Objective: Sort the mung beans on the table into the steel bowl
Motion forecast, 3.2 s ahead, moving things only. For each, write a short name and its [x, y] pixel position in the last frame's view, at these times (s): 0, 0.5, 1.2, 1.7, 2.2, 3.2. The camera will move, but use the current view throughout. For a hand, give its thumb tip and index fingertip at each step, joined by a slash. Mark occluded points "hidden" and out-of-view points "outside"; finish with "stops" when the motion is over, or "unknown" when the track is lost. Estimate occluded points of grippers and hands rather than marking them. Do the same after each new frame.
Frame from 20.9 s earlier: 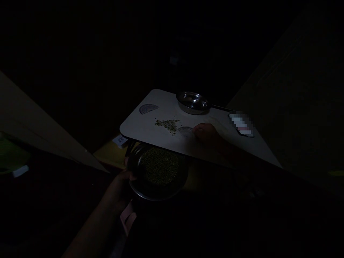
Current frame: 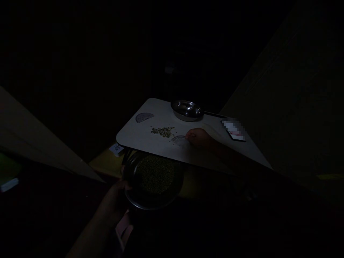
clear plastic protractor: [180, 140] [182, 135] [171, 134] [173, 143] [166, 146] [161, 145]
wide steel bowl of mung beans: [153, 179] [153, 179] [153, 179] [154, 178] [150, 175] [146, 172]
right hand: [188, 138]/[185, 141] [191, 134]/[187, 137] [179, 129]/[175, 131] [180, 138]/[178, 142] [171, 140]/[169, 144] [163, 136]/[161, 139]

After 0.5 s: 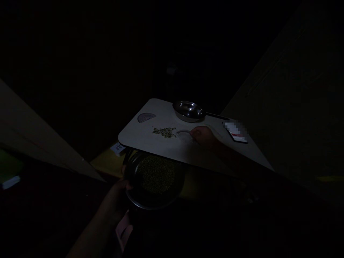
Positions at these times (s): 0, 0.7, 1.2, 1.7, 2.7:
clear plastic protractor: [184, 135] [173, 134] [174, 144] [167, 147] [163, 145]
wide steel bowl of mung beans: [154, 179] [154, 178] [155, 178] [151, 175] [147, 172]
right hand: [192, 135]/[189, 137] [180, 129]/[176, 132] [181, 138]/[179, 142] [172, 140]/[170, 144] [165, 137]/[162, 139]

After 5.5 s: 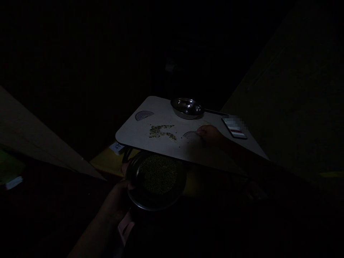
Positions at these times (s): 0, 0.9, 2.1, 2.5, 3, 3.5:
clear plastic protractor: [191, 136] [187, 139] [188, 133] [180, 133] [186, 146] [171, 147]
right hand: [199, 132]/[197, 136] [193, 135]/[191, 139] [195, 130]/[192, 133] [188, 131]/[186, 135] [193, 142]/[192, 147] [178, 143]/[177, 148]

